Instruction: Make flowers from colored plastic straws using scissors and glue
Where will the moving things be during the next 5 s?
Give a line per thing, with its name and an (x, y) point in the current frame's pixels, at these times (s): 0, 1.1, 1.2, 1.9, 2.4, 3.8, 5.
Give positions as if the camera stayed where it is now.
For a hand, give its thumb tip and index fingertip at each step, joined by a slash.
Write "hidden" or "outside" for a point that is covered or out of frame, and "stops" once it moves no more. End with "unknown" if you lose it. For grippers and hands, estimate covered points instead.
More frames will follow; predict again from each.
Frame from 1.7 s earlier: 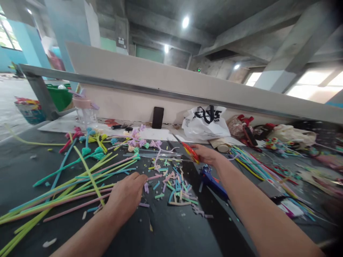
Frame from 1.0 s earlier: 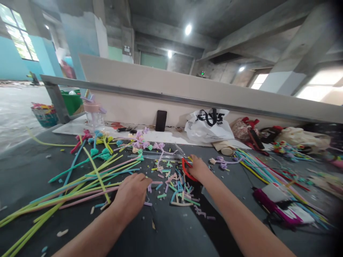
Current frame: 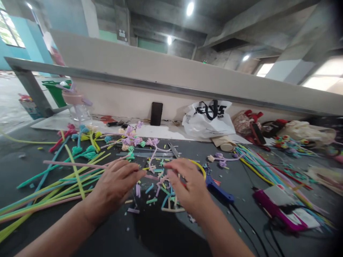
long pink straw: (102, 167) (115, 172) (116, 174) (109, 183) (109, 182) (109, 186) (92, 205)
left hand: (135, 179)/(146, 173) (141, 187)/(153, 180) (145, 191)/(156, 184) (143, 190)/(146, 194) (147, 191)/(152, 193) (149, 190)/(148, 200) (151, 191)/(151, 197)
right hand: (178, 176)/(169, 173) (162, 180)/(162, 183) (164, 176)/(162, 179) (152, 189)/(149, 193) (152, 194)/(157, 196) (154, 189)/(156, 201) (159, 187)/(161, 189)

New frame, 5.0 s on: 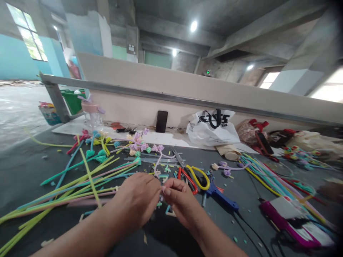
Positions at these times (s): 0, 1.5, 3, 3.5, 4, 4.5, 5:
long pink straw: (107, 202) (146, 212) (135, 217) (134, 220) (164, 185) (173, 181) (184, 175)
left hand: (158, 194)/(157, 199) (168, 192)/(166, 197) (163, 203)/(161, 205) (167, 197)/(159, 203) (165, 188)/(162, 193) (177, 216)/(184, 219) (177, 178)/(178, 181)
right hand: (165, 190)/(167, 192) (165, 191)/(165, 190) (164, 196)/(164, 201) (164, 194)/(163, 196) (175, 180)/(177, 183) (169, 190)/(172, 192) (182, 179)/(181, 181)

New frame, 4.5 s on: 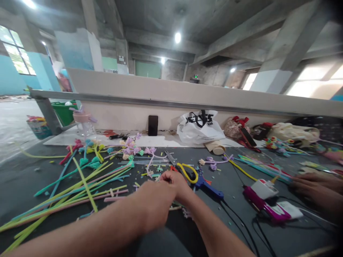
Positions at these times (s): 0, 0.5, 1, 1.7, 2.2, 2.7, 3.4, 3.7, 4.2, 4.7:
long pink straw: (161, 175) (169, 168) (155, 192) (164, 176) (156, 178) (154, 185) (150, 174) (148, 160) (145, 198) (160, 181)
left hand: (164, 203)/(170, 205) (164, 171)/(165, 174) (166, 178)/(169, 176) (165, 177)/(164, 189) (159, 170)/(157, 173) (153, 166)/(152, 171) (134, 160)/(134, 160) (128, 149)/(126, 146) (157, 174)/(161, 177) (157, 176)/(156, 181)
right hand: (159, 185)/(162, 186) (168, 171)/(168, 174) (169, 168)/(170, 170) (168, 171)/(166, 173) (161, 176)/(159, 180) (154, 182)/(157, 184) (165, 187)/(165, 182) (163, 180)/(162, 179) (163, 178)/(162, 178) (161, 181)/(162, 181)

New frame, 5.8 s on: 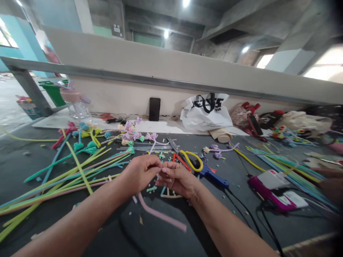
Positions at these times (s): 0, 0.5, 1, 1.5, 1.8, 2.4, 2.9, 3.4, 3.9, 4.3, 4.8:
long pink straw: (142, 201) (143, 205) (134, 206) (124, 206) (130, 201) (141, 191) (149, 183) (151, 189) (153, 194) (127, 220) (154, 184)
left hand: (159, 168)/(161, 174) (158, 173)/(160, 180) (154, 172)/(152, 180) (151, 174)/(143, 181) (152, 183)/(142, 191) (156, 185)/(147, 195) (153, 176)/(147, 187) (153, 191)/(148, 197) (154, 190)/(148, 198) (154, 187)/(151, 195) (153, 186)/(158, 190)
right hand: (165, 170)/(163, 170) (165, 174)/(161, 172) (161, 173)/(160, 172) (152, 180)/(147, 174) (152, 189)/(151, 191) (156, 184)/(159, 193) (157, 173)/(154, 184) (155, 191)/(160, 198) (157, 192)/(164, 199) (156, 188)/(157, 192) (162, 173)/(163, 177)

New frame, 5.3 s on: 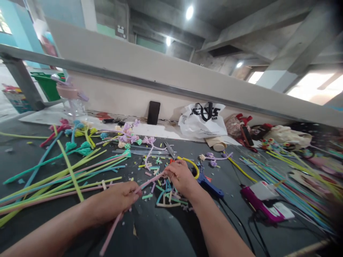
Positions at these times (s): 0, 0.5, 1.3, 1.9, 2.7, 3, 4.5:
long pink straw: (137, 191) (131, 203) (144, 197) (114, 225) (111, 224) (115, 220) (118, 224)
left hand: (142, 195)/(143, 200) (128, 209)/(137, 191) (149, 194)/(142, 202) (144, 192)/(139, 197) (141, 182)/(139, 190) (143, 183)/(140, 191) (145, 188)/(139, 200)
right hand: (166, 171)/(165, 176) (165, 174)/(165, 180) (147, 195)/(152, 200) (168, 164)/(165, 164) (158, 170)/(154, 168) (144, 183)/(141, 184) (145, 184)/(144, 188)

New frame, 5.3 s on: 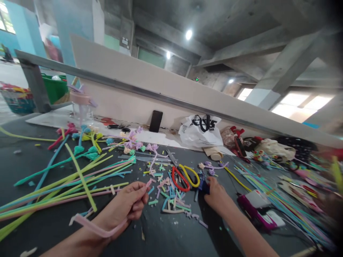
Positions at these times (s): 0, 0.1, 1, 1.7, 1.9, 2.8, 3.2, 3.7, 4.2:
long pink straw: (119, 228) (118, 228) (126, 221) (127, 222) (126, 221) (121, 227) (122, 227) (123, 224) (127, 219)
blue hot glue gun: (205, 187) (209, 186) (174, 203) (174, 203) (173, 202) (209, 185) (216, 185) stops
right hand: (211, 195)/(207, 180) (218, 195)/(215, 181) (162, 209)/(164, 208) (161, 209)/(164, 211) (161, 209)/(164, 212) (212, 191)/(214, 180) (163, 188)/(159, 189) (163, 173)/(161, 174) (181, 173)/(177, 172)

